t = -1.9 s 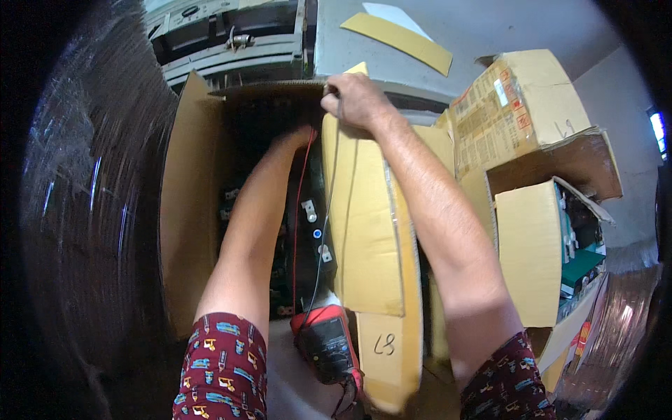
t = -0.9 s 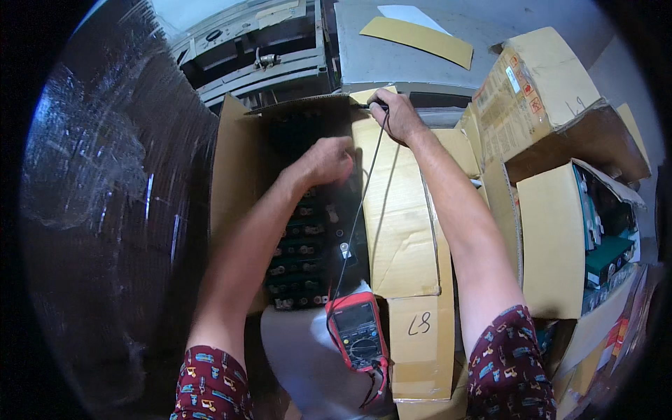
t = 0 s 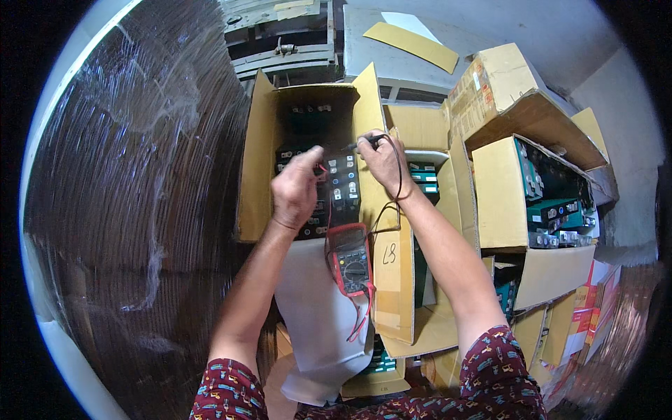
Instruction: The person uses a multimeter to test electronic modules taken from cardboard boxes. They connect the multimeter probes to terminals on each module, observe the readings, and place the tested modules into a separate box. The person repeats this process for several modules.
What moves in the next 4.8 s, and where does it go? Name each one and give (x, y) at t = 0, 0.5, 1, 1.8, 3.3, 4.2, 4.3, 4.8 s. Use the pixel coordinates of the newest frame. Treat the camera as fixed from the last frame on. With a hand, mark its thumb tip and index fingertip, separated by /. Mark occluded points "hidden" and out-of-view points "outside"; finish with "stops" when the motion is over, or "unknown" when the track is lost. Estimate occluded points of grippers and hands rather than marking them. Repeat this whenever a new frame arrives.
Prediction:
red test probe: (320, 168) (317, 191) (329, 193) (334, 193) (332, 194) (270, 226) (270, 251) hidden
black test probe: (364, 142) (369, 154) (367, 156) (366, 156) (367, 155) (273, 221) (264, 241) (281, 235)
teal battery module: (352, 176) (352, 176) (352, 176) (352, 176) (352, 176) (352, 176) (352, 176) (347, 162)
left hand: (309, 168)/(319, 151) (291, 175)/(310, 180) (317, 194)/(320, 192) (325, 198)/(326, 194) (322, 199)/(322, 196) (258, 219)/(279, 217) (254, 226)/(268, 226) (288, 237)/(283, 235)
right hand: (364, 140)/(363, 142) (366, 157)/(365, 156) (365, 159)/(364, 156) (365, 158)/(364, 157) (364, 158)/(363, 156) (305, 247)/(290, 232) (320, 224)/(306, 203) (327, 171)/(331, 168)

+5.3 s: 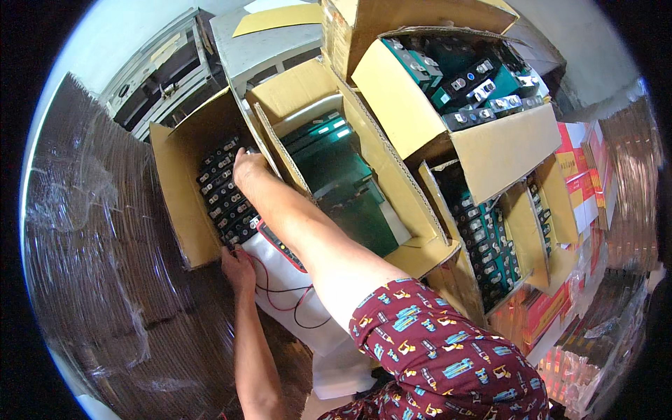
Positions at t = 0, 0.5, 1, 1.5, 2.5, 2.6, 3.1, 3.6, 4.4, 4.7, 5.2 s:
red test probe: hidden hidden (219, 249) (244, 227) stops
black test probe: (232, 251) (235, 245) (211, 240) (245, 252) (245, 252) (245, 252) hidden hidden hidden hidden hidden
teal battery module: (255, 156) (255, 157) (267, 137) (388, 299) (335, 358) (335, 356) (325, 354) (313, 348) (315, 336) (327, 329) (363, 206)
pair of teal battery modules: (362, 218) (362, 218) (362, 218) (363, 225) (365, 236) (376, 242) (377, 263) stops
teal battery module: (336, 171) (336, 171) (336, 171) (336, 171) (336, 171) (336, 171) (336, 171) (336, 171) (324, 192) (345, 188) (335, 171)
left hand: (238, 244)/(230, 244) (239, 245)/(237, 249) (235, 234)/(225, 226) (340, 322)/(299, 253) (326, 372)/(324, 346) (324, 371)/(323, 344) (316, 367)/(316, 348) (305, 362)/(303, 335) (302, 347)/(294, 323) (308, 338)/(305, 316) (333, 212)/(324, 213)
right hand: (242, 172)/(242, 146) (246, 178)/(239, 150) (317, 110)/(320, 47) (441, 296)/(418, 212) (336, 231)/(341, 210) (348, 237)/(356, 226) (358, 248)/(348, 234) (333, 212)/(336, 214) (336, 206)/(340, 214) (335, 195)/(331, 201) (334, 178)/(317, 183)

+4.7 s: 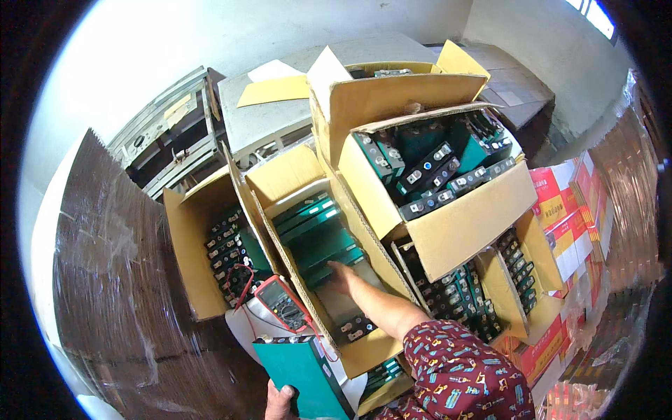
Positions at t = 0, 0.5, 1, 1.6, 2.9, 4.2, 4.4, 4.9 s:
teal battery module: (302, 378) (329, 287) (322, 255) (329, 242) (321, 251) stops
pair of teal battery modules: (354, 330) (354, 330) (354, 330) (354, 330) (355, 306) (351, 272) (354, 270) (336, 257)
teal battery module: (330, 261) (320, 248) (309, 232) (317, 240) stops
left hand: (288, 384)/(289, 367) (309, 289)/(305, 287) (321, 261)/(304, 251) (318, 243)/(316, 241) (322, 280)/(329, 265) (337, 283)/(336, 262) (337, 282)/(337, 264) (328, 269)/(328, 254)
right hand: (325, 263)/(322, 268) (322, 250)/(309, 254) (340, 236)/(318, 239) (340, 262)/(345, 252) (356, 310)/(350, 292) (359, 282)/(365, 261) (360, 281)/(366, 259) (363, 276)/(376, 251)

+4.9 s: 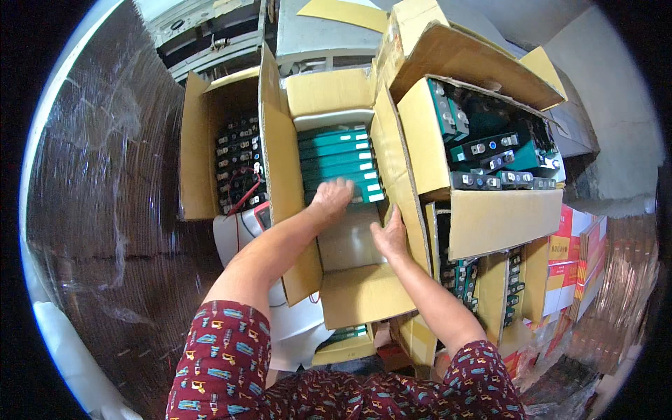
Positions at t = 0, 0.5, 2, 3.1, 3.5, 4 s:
red digital multimeter: (261, 217) (261, 217) (262, 328) outside outside outside
red test probe: (245, 197) (245, 197) (245, 197) (245, 197) (306, 278) hidden
pair of teal battery modules: (355, 193) (355, 213) stops
left hand: (342, 202)/(347, 186) (386, 199)/(383, 176) (255, 364)/(254, 338) (343, 385)/(342, 375) (397, 389)/(400, 396) (417, 376)/(431, 379)
right hand: (373, 223)/(395, 203) (364, 210)/(368, 198) (278, 379)/(274, 339) outside outside/(433, 416) outside/(409, 415)

